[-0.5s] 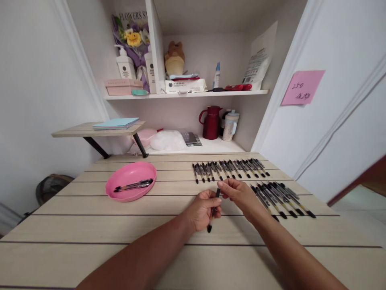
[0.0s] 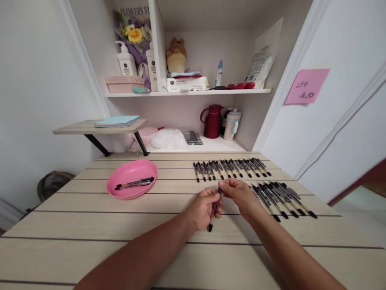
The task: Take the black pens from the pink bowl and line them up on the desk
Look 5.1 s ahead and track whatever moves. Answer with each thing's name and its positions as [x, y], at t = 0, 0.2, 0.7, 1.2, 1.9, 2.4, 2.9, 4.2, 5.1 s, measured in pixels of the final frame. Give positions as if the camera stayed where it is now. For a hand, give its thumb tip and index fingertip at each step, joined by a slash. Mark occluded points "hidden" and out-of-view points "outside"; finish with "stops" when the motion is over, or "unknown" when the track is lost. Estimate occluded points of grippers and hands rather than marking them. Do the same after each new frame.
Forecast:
black pen: [214, 209] [214, 207] [214, 206] [215, 208] [212, 207] [213, 207] [220, 201] [235, 208] [235, 208]
black pen: hidden hidden hidden hidden [135, 183] [135, 183] [135, 183] hidden [131, 174]
left hand: [221, 194]/[220, 197] [220, 193]/[220, 196] [220, 192]/[222, 194] [221, 192]/[224, 195] [217, 191]/[221, 193] [218, 191]/[220, 193] [217, 191]/[214, 188] [171, 163]/[171, 160] [132, 180]/[133, 181]
right hand: [220, 181]/[222, 189] [219, 180]/[220, 187] [222, 179]/[222, 186] [230, 175]/[230, 176] [240, 200]/[240, 205] [232, 200]/[236, 208] [230, 218]/[231, 224] [228, 238]/[225, 240] [224, 245]/[222, 241]

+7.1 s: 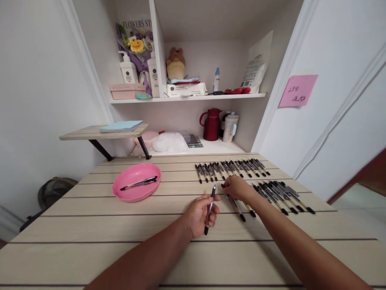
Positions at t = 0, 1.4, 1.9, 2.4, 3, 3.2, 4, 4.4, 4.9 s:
black pen: [210, 209] [210, 209] [214, 216] stops
clear pen cap with black clip: [224, 186] [227, 195] stops
left hand: [214, 200]/[219, 199] [215, 199]/[219, 200] [223, 206]/[220, 206] [220, 203]/[222, 206] [222, 201]/[221, 206] [223, 202]/[221, 208] [221, 200]/[223, 206] [221, 202]/[226, 208] [219, 201]/[223, 206]
right hand: [226, 191]/[225, 193] [241, 209]/[245, 215] [220, 186]/[223, 194] [218, 185]/[219, 194] [220, 186]/[221, 194] [219, 188]/[220, 196] [223, 186]/[219, 191] [229, 181]/[227, 182] [238, 203]/[236, 201]

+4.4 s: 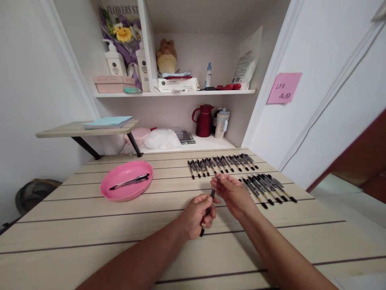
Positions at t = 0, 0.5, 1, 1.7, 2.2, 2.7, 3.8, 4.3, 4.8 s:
black pen: [207, 211] [205, 210] [203, 210] [203, 202] [217, 195] [216, 194] [215, 202] stops
black pen: [133, 180] [133, 180] [133, 180] [133, 180] [133, 180] [133, 180] hidden [132, 174] [196, 202]
clear pen cap with black clip: hidden hidden hidden hidden hidden hidden hidden [139, 170] [203, 180]
left hand: [213, 197]/[217, 202] [211, 196]/[215, 200] [211, 197]/[215, 201] [204, 191]/[205, 190] [204, 190]/[207, 186] [205, 190]/[209, 187] unknown
right hand: [221, 176]/[219, 177] [229, 197]/[227, 195] [225, 196]/[227, 200] [213, 222]/[213, 222] [229, 212]/[224, 210] [226, 211]/[225, 212] [217, 234]/[220, 235] [217, 233]/[219, 235] [205, 183]/[203, 187]

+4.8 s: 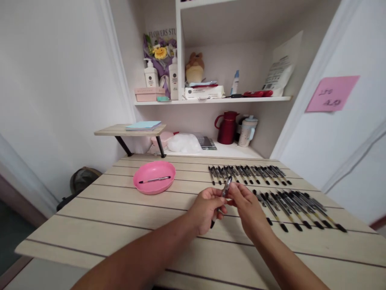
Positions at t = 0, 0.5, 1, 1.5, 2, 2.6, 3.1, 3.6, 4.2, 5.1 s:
black pen: [220, 203] [222, 210] [218, 211] stops
clear pen cap with black clip: [228, 184] [228, 190] [239, 176] [229, 190] [231, 198] stops
left hand: [227, 200]/[221, 196] [228, 204]/[228, 204] [224, 205]/[225, 200] [223, 203]/[224, 200] [223, 203]/[224, 201] [223, 200]/[224, 201] stops
right hand: [229, 187]/[226, 191] [228, 187]/[224, 193] [237, 177]/[238, 180] [229, 193]/[231, 193] [236, 187]/[239, 192] [230, 186]/[231, 196] [223, 187]/[222, 193] [223, 188]/[223, 195] [225, 187]/[222, 190] [239, 192]/[242, 191]

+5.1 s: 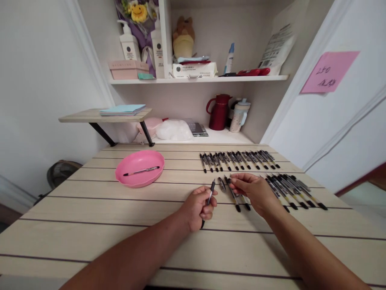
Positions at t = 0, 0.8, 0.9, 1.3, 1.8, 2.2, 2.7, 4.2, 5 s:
black pen: [208, 204] [204, 203] [204, 203] [207, 203] [222, 196] [228, 194] [227, 194] [228, 196] [225, 198]
left hand: [213, 192]/[215, 194] [213, 192]/[215, 194] [213, 191]/[215, 194] [215, 190]/[212, 191] [217, 184]/[215, 184] [219, 181]/[215, 181] [218, 184]/[215, 180] [220, 187]/[217, 182] [147, 165]/[145, 162]
right hand: [230, 180]/[233, 178] [228, 193]/[228, 196] [229, 193]/[229, 196] [247, 212]/[244, 215] [250, 224]/[247, 228] [251, 225]/[247, 228] [251, 224]/[247, 228] [250, 225]/[245, 227] [246, 227]/[244, 226]

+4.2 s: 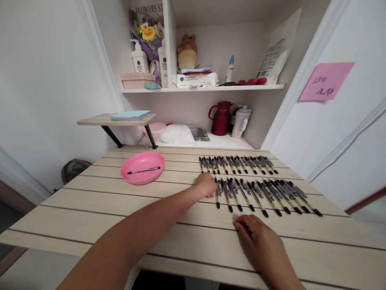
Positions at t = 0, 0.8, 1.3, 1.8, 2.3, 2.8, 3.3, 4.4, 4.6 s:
black pen: [144, 170] [147, 169] [189, 190] [208, 230] [205, 212] [198, 203] [193, 199] [196, 202] [197, 201]
clear pen cap with black clip: [156, 168] [152, 167] [197, 184] [219, 204] [234, 181] [217, 171] [208, 174] hidden hidden
left hand: [216, 188]/[214, 184] [149, 165]/[147, 162] [188, 194]/[193, 196] [220, 215]/[215, 224] [212, 202]/[216, 203] [203, 192]/[208, 193] [199, 189]/[203, 189] [205, 192]/[204, 196] [204, 190]/[204, 195]
right hand: [239, 224]/[236, 227] [236, 227]/[236, 226] [230, 221]/[227, 222] unknown

